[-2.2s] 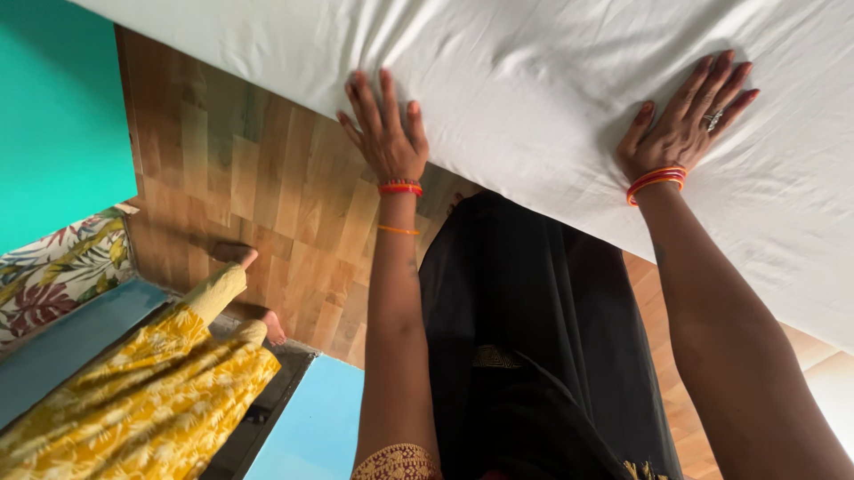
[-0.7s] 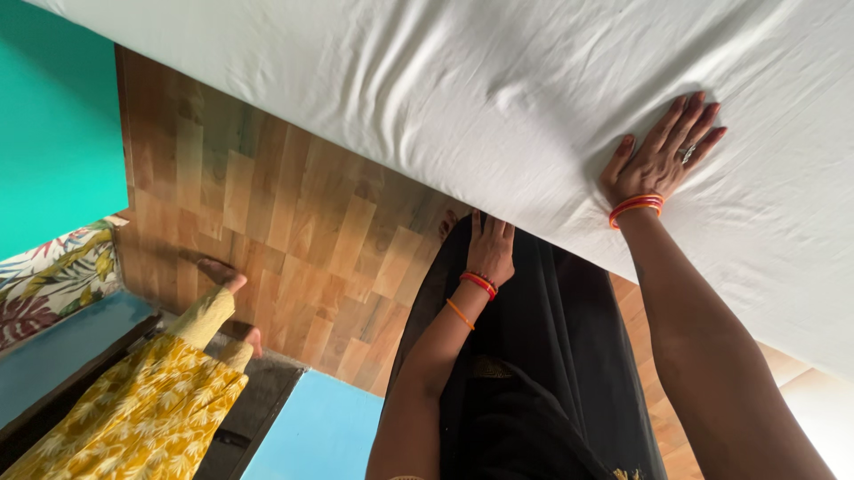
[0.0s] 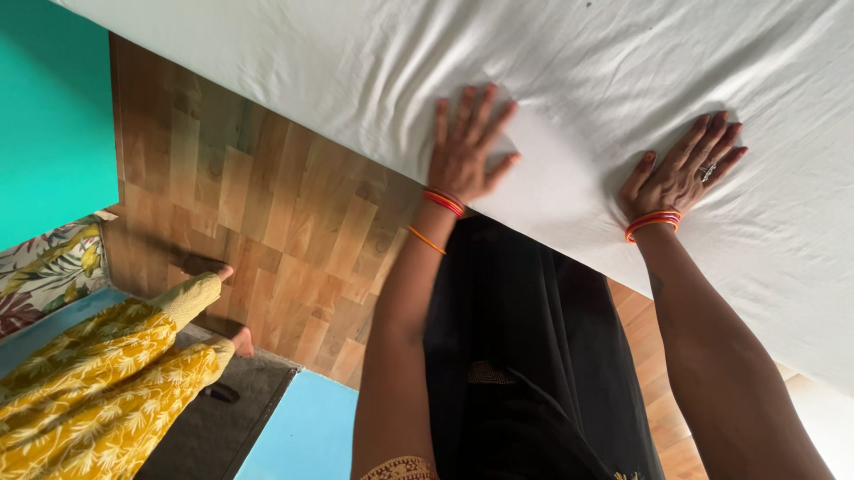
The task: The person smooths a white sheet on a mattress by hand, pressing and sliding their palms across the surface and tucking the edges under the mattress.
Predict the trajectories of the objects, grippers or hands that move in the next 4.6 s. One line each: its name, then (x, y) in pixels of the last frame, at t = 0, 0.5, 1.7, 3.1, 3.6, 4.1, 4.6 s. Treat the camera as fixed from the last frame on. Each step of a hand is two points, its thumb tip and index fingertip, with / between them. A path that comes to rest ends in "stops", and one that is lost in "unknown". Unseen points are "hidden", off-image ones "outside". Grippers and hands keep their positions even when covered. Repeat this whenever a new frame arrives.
white bed sheet: (587, 127) (545, 100) (491, 31) (452, 29) (411, 70) (391, 86) (429, 75)
left hand: (515, 157)/(507, 104) (422, 34)/outside (390, 2)/outside outside (358, 32)/outside (330, 167)/(306, 140) (416, 202)/(423, 173)
right hand: (656, 148)/(712, 116) (655, 151)/(711, 115) (726, 162)/(794, 129) (431, 102)/(439, 50) (437, 100)/(448, 46) (441, 97)/(447, 47) (446, 98)/(450, 40)

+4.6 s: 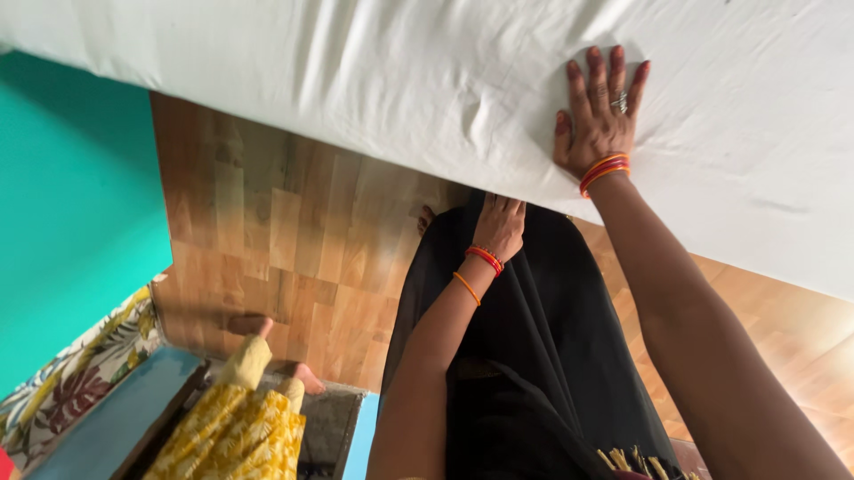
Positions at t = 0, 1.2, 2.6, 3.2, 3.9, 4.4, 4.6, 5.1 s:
white bed sheet: (534, 93) (518, 87) (515, 33) outside (409, 6) (385, 5) outside outside
left hand: (518, 219)/(522, 190) (497, 143)/(499, 102) (381, 26)/outside (378, 27)/outside (483, 65)/(476, 4) outside outside outside
right hand: (568, 115)/(574, 57) (564, 120)/(571, 62) (569, 8)/outside outside outside outside outside outside

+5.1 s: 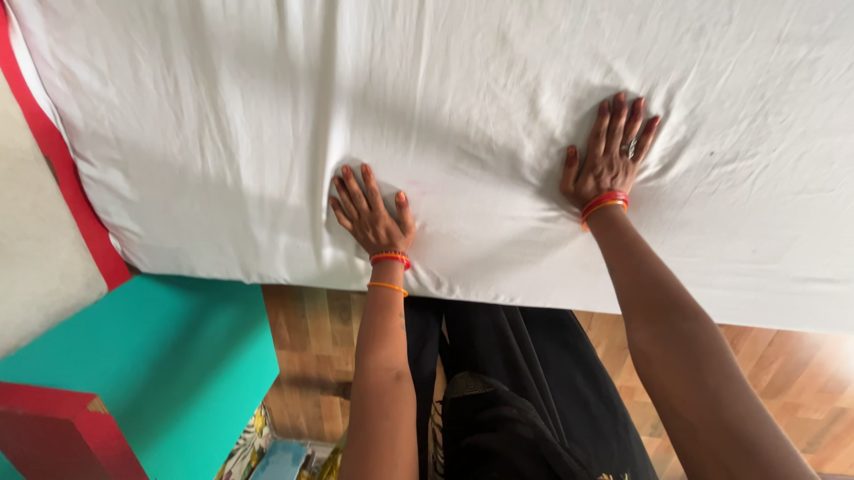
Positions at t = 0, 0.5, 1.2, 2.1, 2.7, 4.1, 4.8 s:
white bed sheet: (467, 147) (473, 150) (437, 212) (399, 220) (394, 221) (389, 231) (407, 225)
left hand: (401, 190)/(364, 164) (401, 190)/(363, 162) (398, 193)/(362, 169) (421, 254)/(400, 217) (281, 192)/(236, 170) (367, 301)/(339, 294) (417, 296)/(408, 274)
right hand: (576, 149)/(612, 98) (576, 148)/(611, 99) (436, 295)/(429, 259) (494, 212)/(514, 174) (499, 212)/(517, 176) (496, 214)/(516, 178) (502, 218)/(516, 180)

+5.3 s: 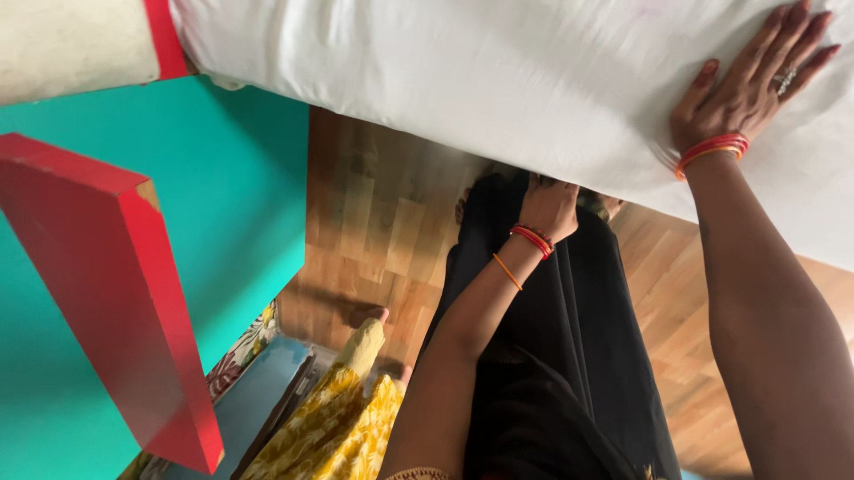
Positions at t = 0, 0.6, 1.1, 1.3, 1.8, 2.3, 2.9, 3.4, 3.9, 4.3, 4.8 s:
white bed sheet: (560, 91) (566, 113) (554, 102) (540, 97) (513, 77) (513, 65) (524, 42) outside outside outside outside
left hand: (570, 206)/(573, 172) (458, 182)/(459, 144) (421, 168)/(409, 129) (409, 161)/(405, 124) (369, 148)/(364, 116) (384, 152)/(383, 135) outside outside outside outside outside
right hand: (715, 72)/(787, 10) (522, 230)/(521, 195) (500, 205)/(512, 155) (499, 205)/(508, 156) (501, 197)/(507, 161) (512, 187)/(512, 168) (506, 194)/(512, 181) (593, 49)/outside (461, 58)/outside outside outside

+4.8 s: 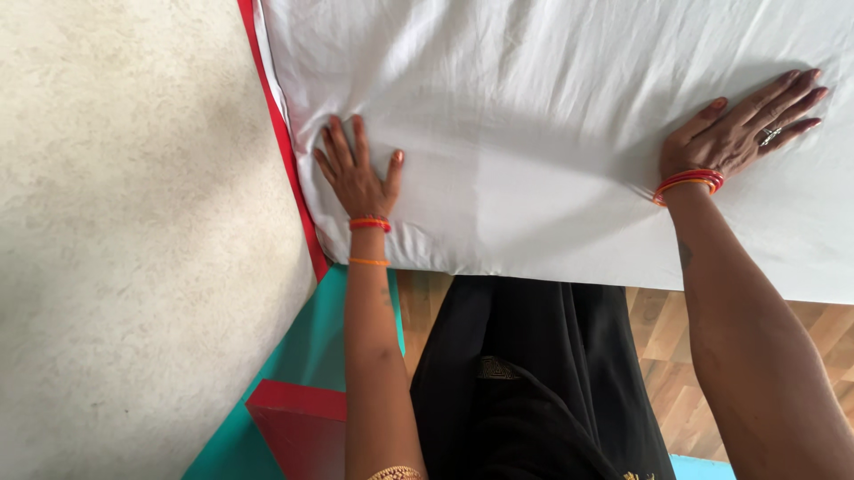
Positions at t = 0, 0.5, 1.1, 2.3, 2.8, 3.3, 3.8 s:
white bed sheet: (574, 140) (576, 129) (578, 107) outside outside outside outside
left hand: (405, 153)/(356, 117) (521, 154)/(507, 111) outside outside outside outside outside
right hand: (730, 105)/(800, 78) (727, 103)/(799, 76) (727, 98)/(803, 71) (709, 112)/(791, 79) outside outside outside

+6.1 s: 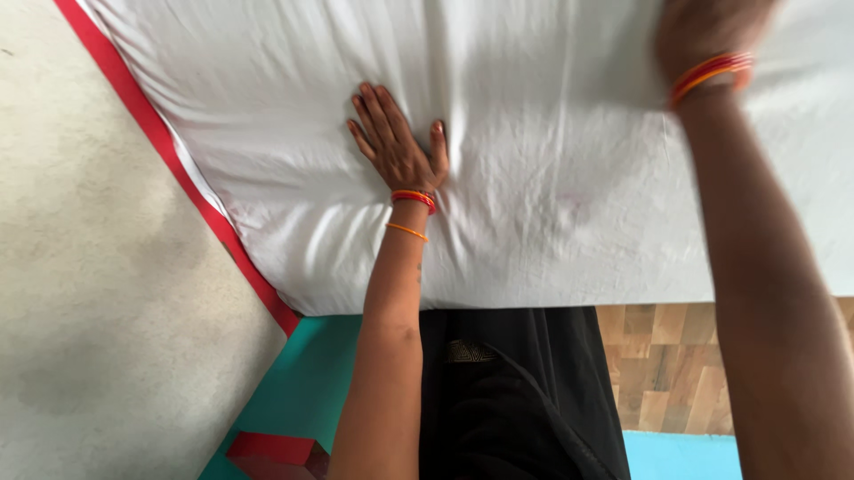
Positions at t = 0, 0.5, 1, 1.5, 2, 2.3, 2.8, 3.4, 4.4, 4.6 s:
white bed sheet: (507, 147) (517, 168) (506, 195) (467, 213) (464, 209) (458, 209) (455, 214) (461, 217) (487, 199) (463, 180)
left hand: (436, 119)/(377, 88) (437, 119)/(380, 90) (525, 184)/(493, 143) (367, 184)/(316, 159) (278, 220)/(237, 215) (280, 226)/(238, 220) (297, 262)/(266, 270) (305, 279)/(279, 287) (462, 245)/(421, 218) (510, 204)/(472, 167)
right hand: outside/(706, 3) (534, 218)/(555, 170) (568, 210)/(605, 162) (580, 209)/(610, 168) (581, 212)/(609, 165) (583, 213)/(611, 166) (582, 211)/(610, 166) (574, 209)/(604, 170) (576, 206)/(617, 159) (574, 206)/(616, 159)

